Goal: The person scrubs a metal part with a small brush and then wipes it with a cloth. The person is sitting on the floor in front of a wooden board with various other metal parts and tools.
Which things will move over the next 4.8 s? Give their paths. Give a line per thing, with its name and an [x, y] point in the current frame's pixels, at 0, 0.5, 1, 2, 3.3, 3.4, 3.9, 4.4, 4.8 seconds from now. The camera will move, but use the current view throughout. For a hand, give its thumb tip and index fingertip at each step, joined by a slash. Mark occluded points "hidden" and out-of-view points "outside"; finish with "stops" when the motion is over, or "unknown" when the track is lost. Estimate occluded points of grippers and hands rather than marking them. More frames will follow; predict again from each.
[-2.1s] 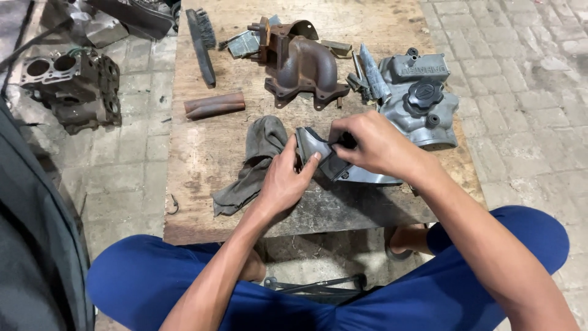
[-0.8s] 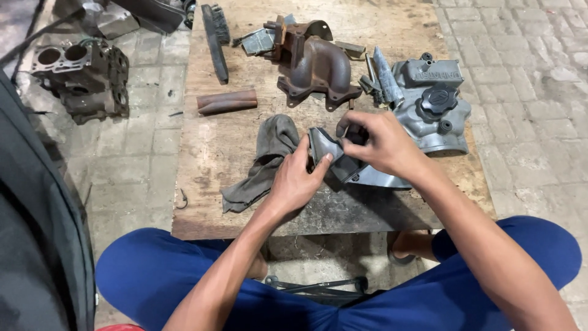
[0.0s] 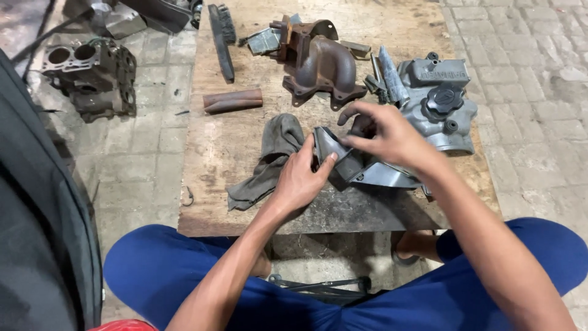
small dark sandpaper piece: [345, 140] [351, 150] [340, 140] [356, 127] [350, 153] [343, 149] [340, 147] [350, 153] [352, 154]
right hand: [346, 139]/[343, 118] [357, 152]/[347, 131] [343, 143]/[339, 129] [356, 130]/[350, 115] [354, 155]/[353, 142] [347, 151]/[354, 144] [347, 149]/[350, 145] [354, 153]/[351, 148] [355, 153]/[354, 149]

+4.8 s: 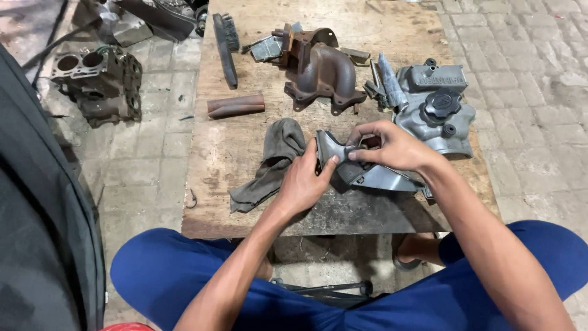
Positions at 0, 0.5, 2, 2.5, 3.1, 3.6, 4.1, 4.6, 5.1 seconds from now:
small dark sandpaper piece: [351, 155] [345, 159] [335, 139] [345, 155] [342, 151] [346, 163] [337, 146] [343, 140] [352, 153]
left hand: [338, 160]/[319, 142] [324, 150]/[325, 159] [325, 153]/[317, 145] [330, 154]/[320, 146] [326, 150]/[317, 143] [324, 153]/[321, 146] [325, 153]/[321, 146] [325, 153]/[317, 139] [326, 155]/[323, 148]
right hand: [354, 154]/[352, 150] [358, 157]/[359, 152] [338, 145]/[356, 155] [346, 156]/[353, 153] [351, 152]/[354, 151] [356, 163]/[358, 151] [343, 148]/[353, 153] [347, 142]/[346, 147] [355, 156]/[353, 148]

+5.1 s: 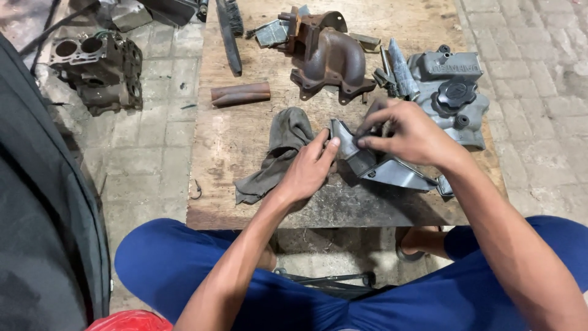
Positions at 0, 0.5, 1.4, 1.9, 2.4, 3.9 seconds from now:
right hand: [363, 145]/[361, 137] [357, 145]/[362, 140] [366, 155]/[368, 147] [361, 142]/[364, 138] [365, 147]/[366, 142] [359, 138]/[357, 119]

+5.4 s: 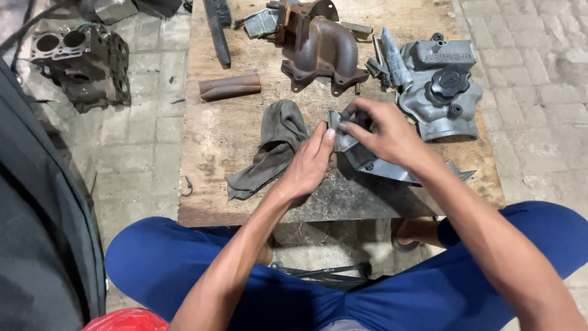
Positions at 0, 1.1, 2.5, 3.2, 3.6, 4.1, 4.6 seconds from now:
silver metal mount bracket: [366, 157] [363, 155] [351, 141] [346, 136] [349, 137] [353, 135] [355, 143]
small dark sandpaper piece: [342, 127] [335, 123] [351, 145] [342, 136] [347, 147] [350, 145] [350, 150]
left hand: [329, 132]/[331, 118] [327, 132]/[320, 119] [329, 129]/[325, 126] stops
right hand: [343, 131]/[342, 115] [339, 126]/[344, 118] [354, 146]/[354, 118] [347, 138]/[347, 116] [354, 151]/[353, 132] stops

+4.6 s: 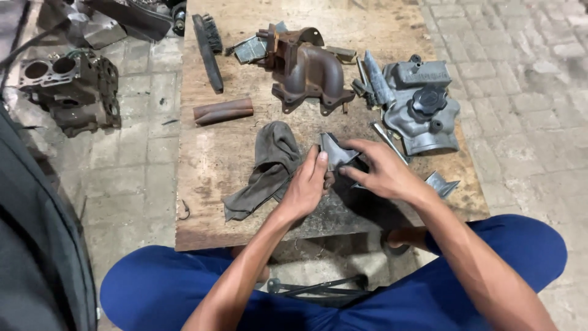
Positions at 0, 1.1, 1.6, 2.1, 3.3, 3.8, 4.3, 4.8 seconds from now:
silver metal mount bracket: [346, 163] [349, 166] [358, 174] stops
small dark sandpaper piece: [342, 170] [340, 162] [336, 150] [345, 166] [346, 159] [350, 166] [339, 151] [344, 156]
right hand: [346, 171]/[342, 151] [338, 162]/[339, 147] [338, 154]/[342, 151] [353, 165]/[349, 151] [353, 160]/[352, 155] [350, 165]/[348, 152] [347, 153]/[346, 144] [350, 158]/[346, 147]

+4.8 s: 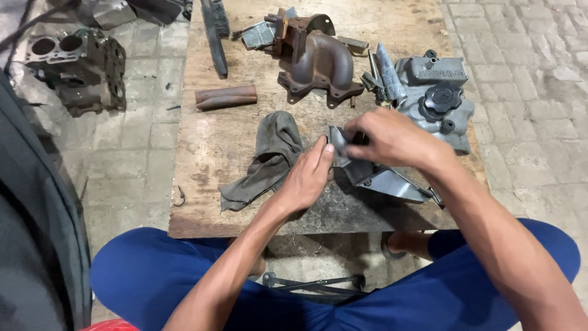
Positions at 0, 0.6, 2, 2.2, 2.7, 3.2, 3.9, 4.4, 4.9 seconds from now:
small dark sandpaper piece: [346, 150] [338, 135] [353, 150] [348, 155] [349, 152] [341, 158] [342, 160] [337, 139] [344, 157]
right hand: [352, 152]/[349, 141] [346, 136]/[347, 138] [359, 148]/[344, 127] [357, 156]/[340, 146] [355, 152]/[349, 137] [351, 161]/[344, 127] [344, 160]/[336, 122] [342, 143]/[335, 111] [343, 159]/[326, 116]

